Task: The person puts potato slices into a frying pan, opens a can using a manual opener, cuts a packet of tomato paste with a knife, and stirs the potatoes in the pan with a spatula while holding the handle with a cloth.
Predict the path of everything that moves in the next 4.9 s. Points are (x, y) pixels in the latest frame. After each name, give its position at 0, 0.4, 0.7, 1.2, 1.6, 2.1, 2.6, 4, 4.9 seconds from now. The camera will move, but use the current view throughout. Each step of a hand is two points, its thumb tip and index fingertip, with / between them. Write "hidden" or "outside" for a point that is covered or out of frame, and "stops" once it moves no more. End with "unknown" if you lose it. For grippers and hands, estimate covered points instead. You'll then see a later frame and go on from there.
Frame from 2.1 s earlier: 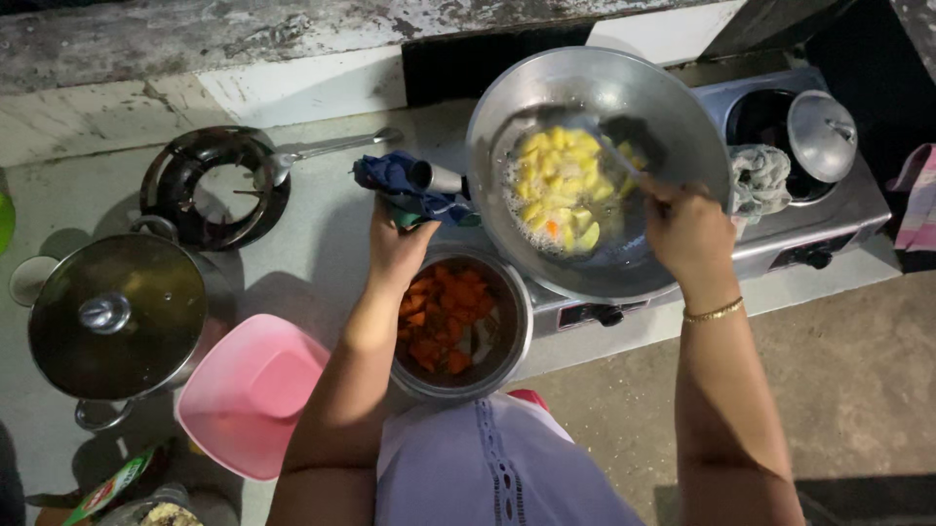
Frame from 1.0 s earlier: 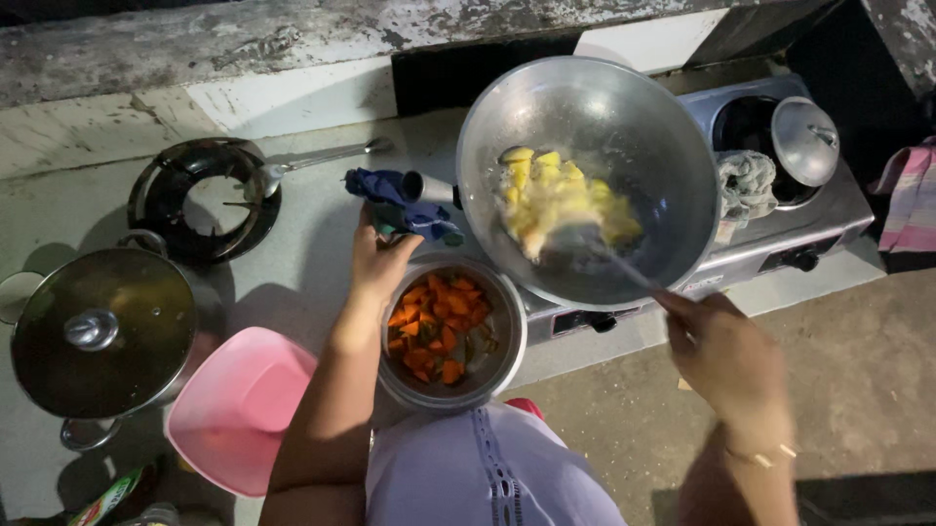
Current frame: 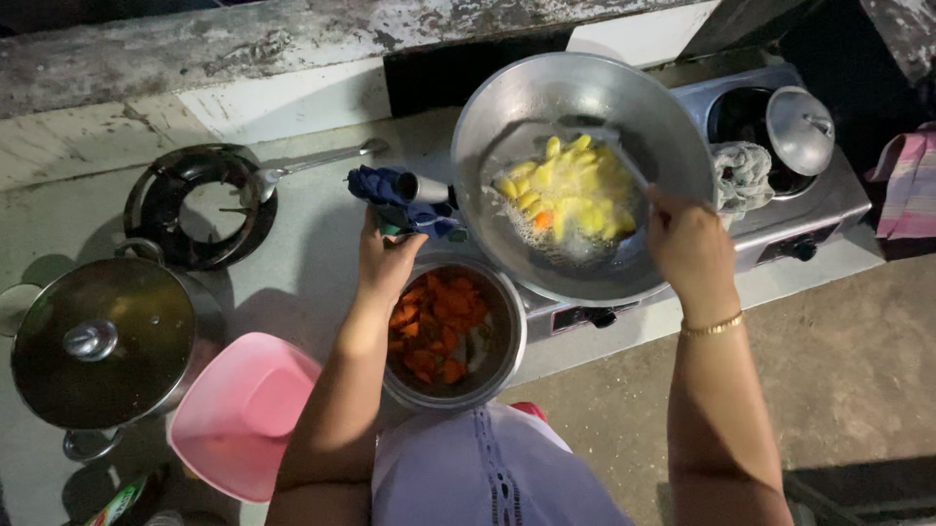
metal spatula: (629, 165) (720, 266) (685, 269) (578, 168) (679, 290) (593, 204) (630, 179) (643, 234) (675, 215)
yellow potato slices: (567, 190) (574, 208) (570, 205) (546, 179) (556, 195) (549, 179) (557, 176) (566, 202) (569, 192)
right hand: (652, 207)/(650, 194) (787, 327)/(778, 297) (749, 314)/(751, 302) (635, 219)/(625, 197) (758, 343)/(757, 331) (632, 264)/(623, 237) (655, 225)/(652, 206) (694, 280)/(680, 259) (719, 268)/(708, 248)

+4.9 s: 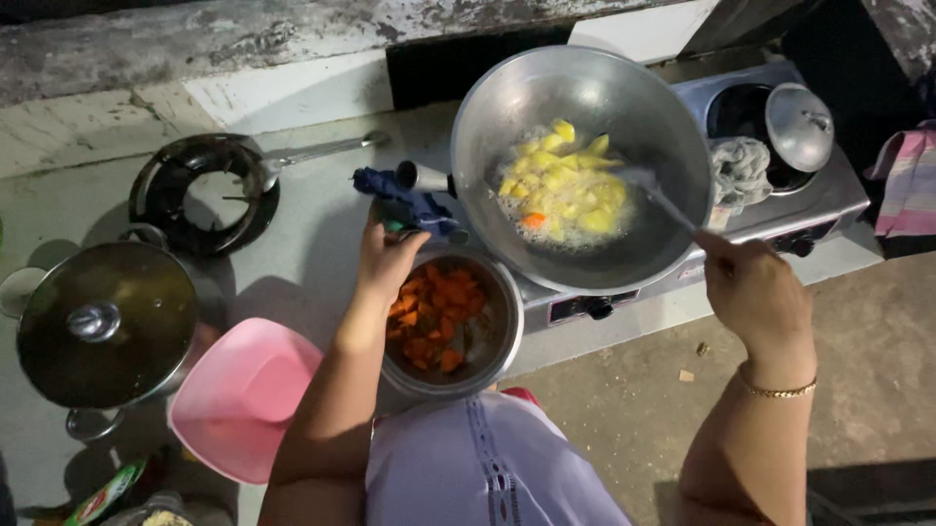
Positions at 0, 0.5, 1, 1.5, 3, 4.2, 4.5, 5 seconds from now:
metal spatula: (668, 206) (688, 264) (654, 260) (662, 259) (637, 259) (646, 233) (582, 228) (577, 216)
dark blue cloth: (405, 203) (415, 196) (412, 206) (408, 212) (408, 217) (405, 221) stops
right hand: (710, 258)/(700, 238) (743, 315)/(729, 284) (708, 323)/(696, 293) (714, 322)/(704, 294) (695, 319)/(686, 293) (699, 297)/(688, 264) (639, 280)/(631, 258) (634, 272)/(619, 247)

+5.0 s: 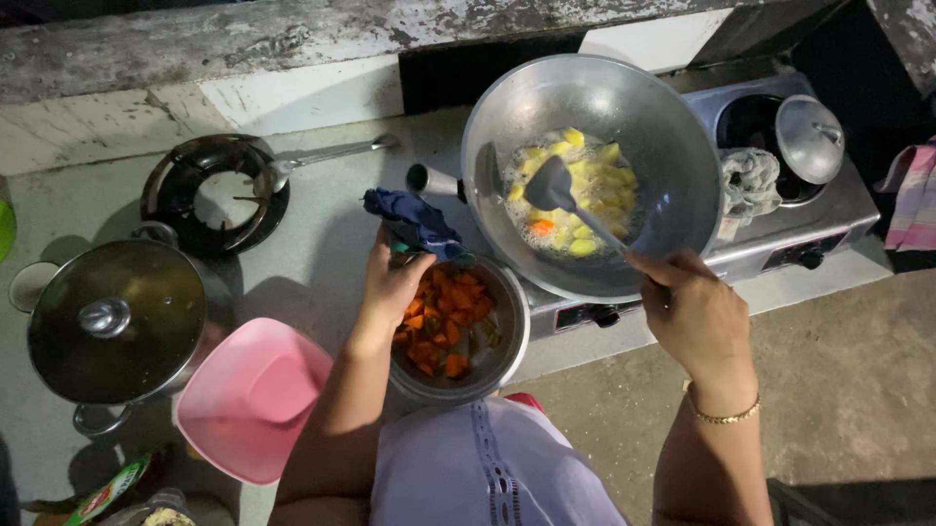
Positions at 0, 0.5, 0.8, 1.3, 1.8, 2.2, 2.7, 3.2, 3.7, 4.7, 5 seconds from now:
metal spatula: (588, 219) (581, 192) (581, 198) (570, 185) (577, 182) (602, 194) (571, 207) (588, 199) (587, 203) (610, 253) (604, 247)
right hand: (645, 277)/(630, 251) (633, 251)/(625, 226) (631, 252)/(621, 230) (617, 229)/(608, 209) (628, 231)/(618, 210) (652, 246)/(640, 225) (638, 253)/(626, 235) (653, 251)/(642, 231) (651, 252)/(641, 232) (679, 306)/(670, 279) (667, 301)/(659, 277)

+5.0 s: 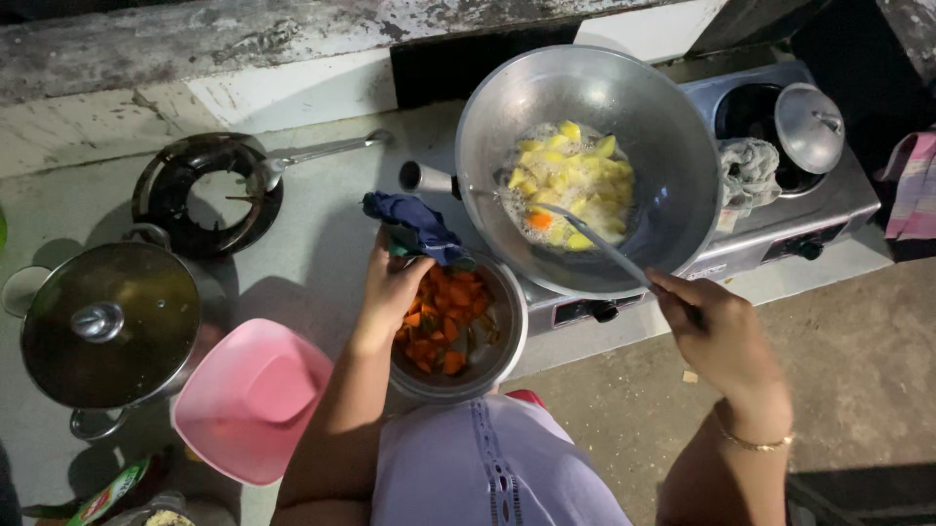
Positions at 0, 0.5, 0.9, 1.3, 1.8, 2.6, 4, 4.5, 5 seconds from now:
metal spatula: (600, 243) (608, 227) (629, 159) (657, 152) (660, 174) (652, 176) (646, 156) (685, 194) (667, 194)
dark blue cloth: (412, 228) (411, 227) (418, 230) (413, 228) (418, 228) (416, 231) (365, 234) (373, 233) (378, 237)
left hand: (433, 253)/(409, 213) (432, 256)/(408, 216) (436, 256)/(417, 217) (432, 255)/(411, 217) (436, 254)/(417, 219) (433, 258)/(411, 222) (317, 224)/(341, 195) (326, 220)/(354, 191) (332, 227)/(363, 199)
right hand: (664, 297)/(656, 272) (669, 286)/(662, 260) (656, 199)/(654, 180) (697, 208)/(694, 193) (696, 228)/(687, 215) (692, 226)/(688, 208) (672, 220)/(671, 199) (720, 257)/(720, 236) (707, 259)/(709, 237)

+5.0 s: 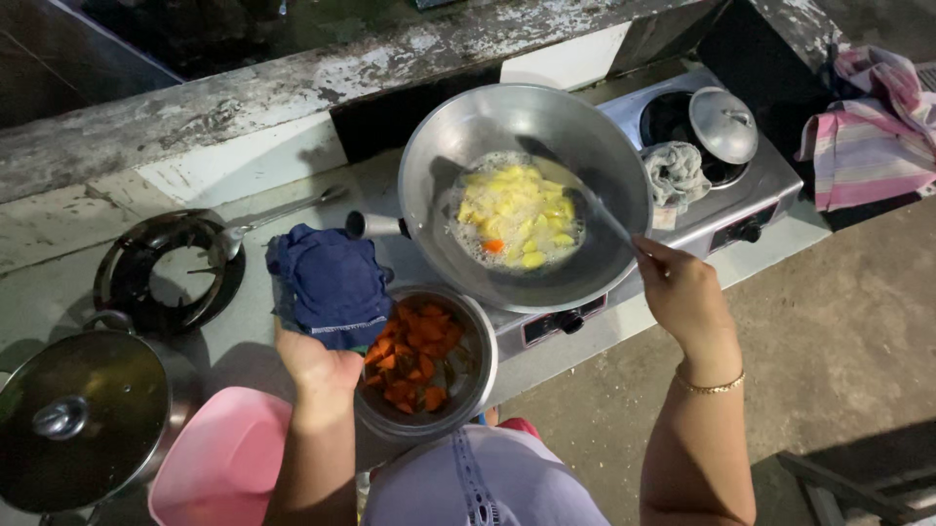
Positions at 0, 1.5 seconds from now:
right hand: (643, 259)/(642, 238) (649, 233)/(645, 221)

